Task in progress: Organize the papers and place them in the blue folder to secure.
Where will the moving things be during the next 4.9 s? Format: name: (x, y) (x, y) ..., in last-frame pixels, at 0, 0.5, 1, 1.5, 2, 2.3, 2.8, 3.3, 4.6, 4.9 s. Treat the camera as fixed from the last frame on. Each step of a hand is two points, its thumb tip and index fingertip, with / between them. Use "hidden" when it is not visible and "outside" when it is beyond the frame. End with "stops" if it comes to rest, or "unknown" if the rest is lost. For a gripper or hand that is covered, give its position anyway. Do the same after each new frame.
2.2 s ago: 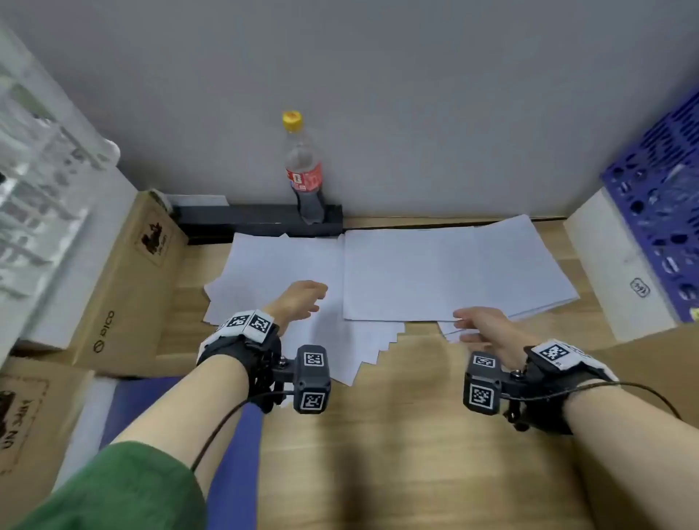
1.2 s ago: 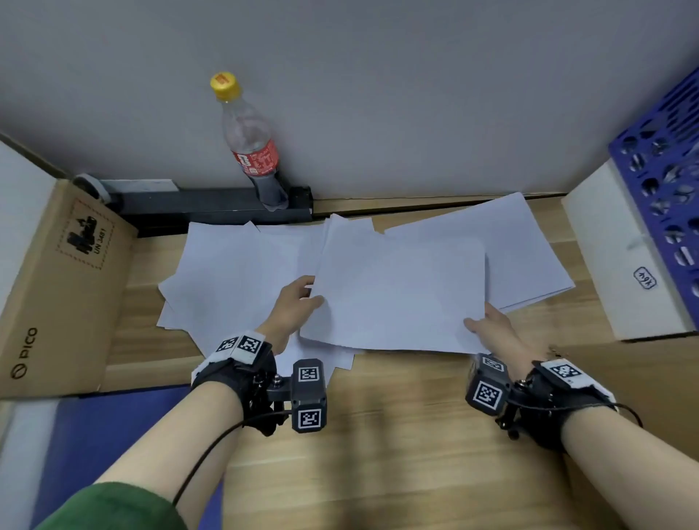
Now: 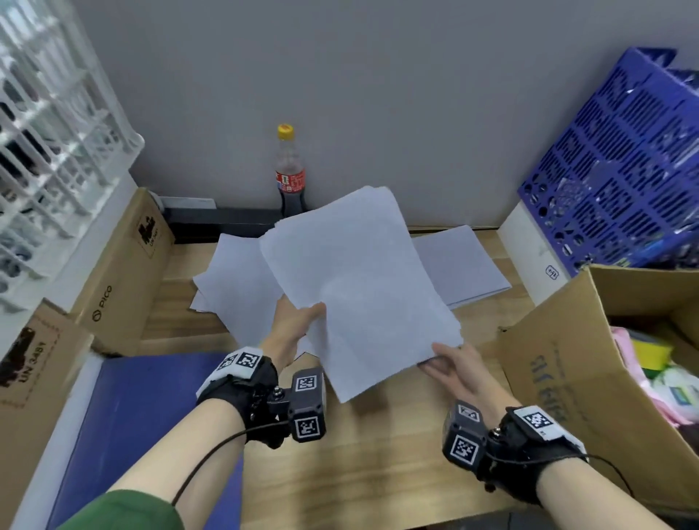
stack of white paper: (360, 290) (372, 290) (365, 309) (360, 323) (354, 329) (337, 342) (299, 389) (245, 437) (447, 349) (431, 353)
blue folder: (153, 437) (153, 437) (153, 437) (153, 437) (153, 437) (153, 437) (153, 437) (170, 452) (390, 368) (405, 412)
left hand: (327, 307)/(323, 285) (324, 309)/(325, 291) (310, 315)/(320, 304) (301, 337)/(320, 316) (301, 348)/(318, 327) (291, 345)/(300, 320) (200, 397)/(208, 382) (133, 469)/(86, 460) (362, 346)/(351, 332) (367, 362)/(368, 362)
right hand: (427, 346)/(427, 333) (416, 310)/(416, 291) (419, 315)/(413, 300) (409, 341)/(399, 317) (396, 348)/(385, 340) (382, 341)/(372, 334) (340, 386)/(329, 378) (289, 430)/(287, 432) (484, 361)/(475, 352) (460, 354)/(447, 342)

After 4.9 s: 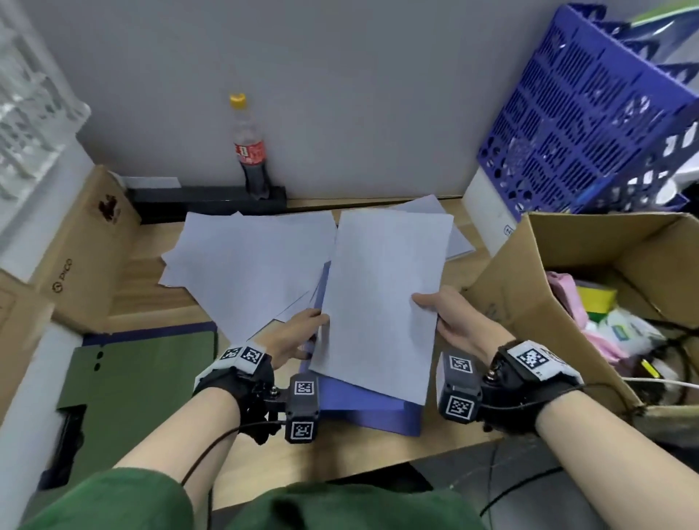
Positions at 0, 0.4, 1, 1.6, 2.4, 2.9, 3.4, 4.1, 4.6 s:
stack of white paper: (382, 301) (298, 289) (335, 359) (373, 354) (372, 363) (362, 365) (363, 363) (349, 399) (349, 399)
blue folder: (369, 366) (361, 366) (288, 330) (295, 363) (267, 391) stops
left hand: (327, 318)/(331, 319) (262, 315)/(269, 333) (201, 338)/(206, 318) (182, 361)/(183, 343) (307, 327)/(310, 320) (309, 340)/(307, 345) (312, 374)/(299, 354) (288, 343)/(294, 347) (291, 313)/(286, 278)
right hand: (410, 300)/(398, 290) (304, 284)/(294, 269) (375, 363)/(362, 361) (411, 350)/(400, 352) (410, 347)/(399, 345) (396, 352)/(387, 347) (397, 350)/(392, 341) (402, 354)/(393, 349) (395, 285)/(399, 277)

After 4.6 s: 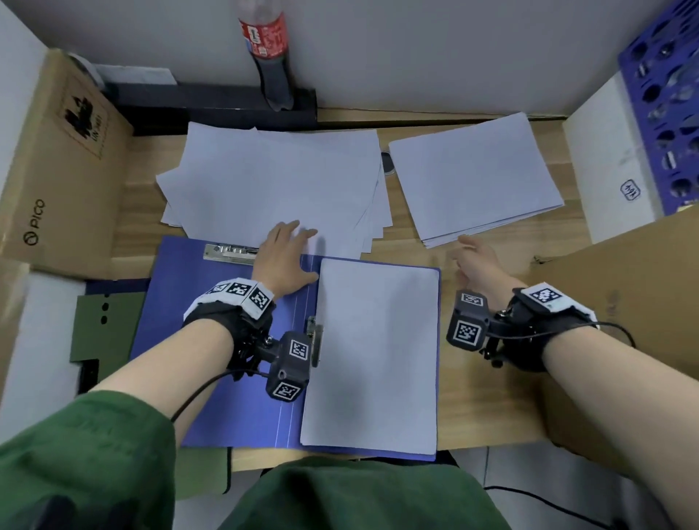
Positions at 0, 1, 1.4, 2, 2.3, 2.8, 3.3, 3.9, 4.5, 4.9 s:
stack of white paper: (474, 178) (473, 175) (470, 176) (425, 194) (372, 231) (335, 238) (331, 303) (358, 206) (370, 228) (347, 255)
left hand: (315, 275)/(311, 229) (320, 237)/(324, 215) (327, 228)/(327, 214) (367, 151)/(379, 177) (350, 209)/(353, 200) (274, 246)/(267, 227) (234, 303)/(242, 293) (268, 251)/(272, 220) (291, 253)/(308, 237) (268, 288)/(289, 263)
right hand: (449, 254)/(455, 239) (422, 239)/(444, 202) (434, 206)/(436, 216) (445, 175)/(437, 186) (382, 242)/(385, 254) (400, 266)/(385, 281) (385, 304)/(394, 303) (419, 247)/(422, 229) (413, 262)/(405, 249) (403, 307)/(403, 278)

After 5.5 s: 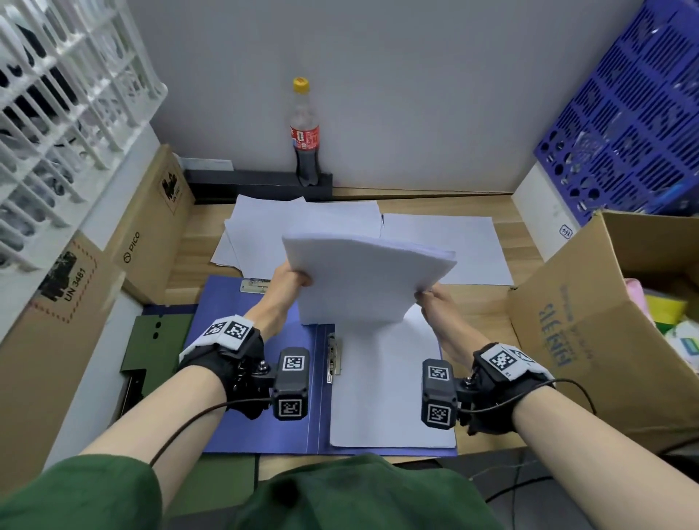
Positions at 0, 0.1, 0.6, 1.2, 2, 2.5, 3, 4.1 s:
stack of white paper: (364, 278) (365, 282) (316, 254) (252, 388) (265, 362) (271, 362) (266, 361) (264, 368)
left hand: (306, 285)/(318, 266) (307, 287)/(318, 269) (266, 247)/(274, 234) (190, 367)/(206, 355) (201, 341)/(212, 330) (205, 340)/(211, 332) (228, 298)/(232, 285) (250, 274)/(253, 275)
right hand: (418, 300)/(403, 284) (413, 301)/(401, 290) (374, 260)/(362, 266) (305, 337)/(303, 342) (319, 318)/(318, 311) (319, 314)/(316, 309) (334, 294)/(329, 295) (373, 294)/(369, 311)

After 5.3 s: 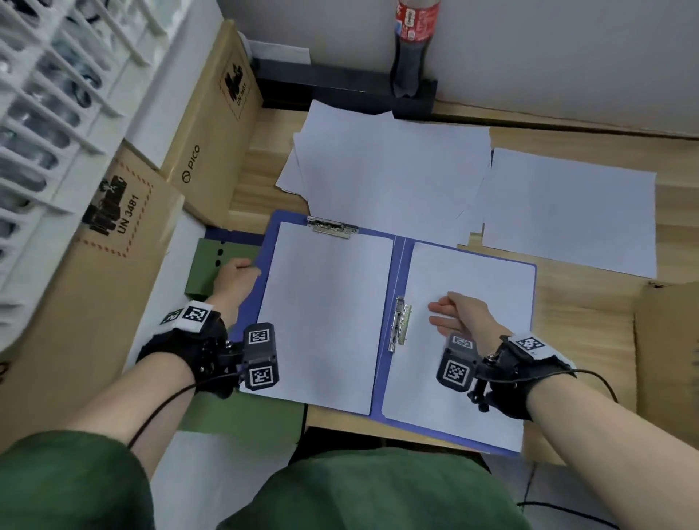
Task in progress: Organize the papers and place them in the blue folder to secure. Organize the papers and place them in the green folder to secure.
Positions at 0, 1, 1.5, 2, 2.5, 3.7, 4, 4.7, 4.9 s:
blue folder: (388, 330) (465, 354) (451, 340) (474, 273) (571, 188) (630, 204) stops
loose white paper sheets: (391, 173) (391, 173) (391, 173) (391, 173) (391, 173) (391, 173) (391, 173) (414, 218) (428, 232)
white paper sheet: (571, 212) (571, 212) (571, 212) (571, 212) (571, 212) (525, 245) (522, 290) (470, 334) (470, 334)
left hand: (259, 269)/(252, 260) (465, 301)/(478, 282) (399, 330)/(396, 333) (438, 269)/(438, 249) (540, 189)/(528, 170) (483, 292)/(489, 283) (443, 307)/(450, 285) (397, 288)/(415, 274) (388, 257)/(396, 236)
right hand: (446, 294)/(438, 304) (554, 299)/(546, 328) (507, 379)/(502, 384) (528, 339)/(520, 342) (561, 271)/(554, 256) (555, 282)/(548, 281) (485, 270)/(493, 253) (476, 258)/(479, 246) (482, 251)/(505, 241)

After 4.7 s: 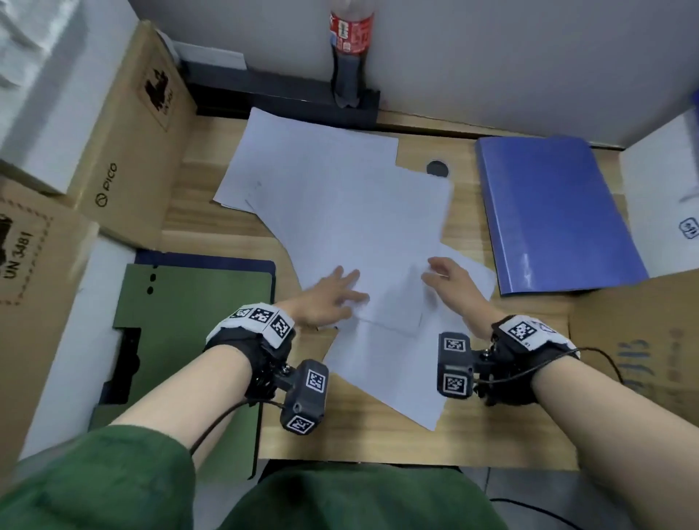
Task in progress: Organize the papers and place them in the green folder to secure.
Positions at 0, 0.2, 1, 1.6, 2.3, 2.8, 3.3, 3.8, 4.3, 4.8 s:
loose white paper sheets: (360, 235) (375, 248) (440, 269) (445, 309) (509, 184) (470, 259) (452, 199) (421, 292) (437, 280) (461, 229)
left hand: (347, 306)/(366, 290) (336, 275)/(345, 252) (333, 252)/(338, 249) (369, 295)/(371, 282) (393, 287)/(372, 239) (380, 299)/(413, 264) (404, 265)/(399, 225) (388, 269)/(387, 248) (407, 277)/(397, 234) (388, 252)/(392, 206)
right hand: (423, 273)/(426, 259) (429, 265)/(451, 252) (494, 311)/(489, 296) (481, 324)/(486, 318) (567, 242)/(584, 217) (520, 298)/(521, 276) (512, 257)/(516, 231) (486, 278)/(483, 250) (498, 302)/(479, 268) (553, 261)/(533, 223)

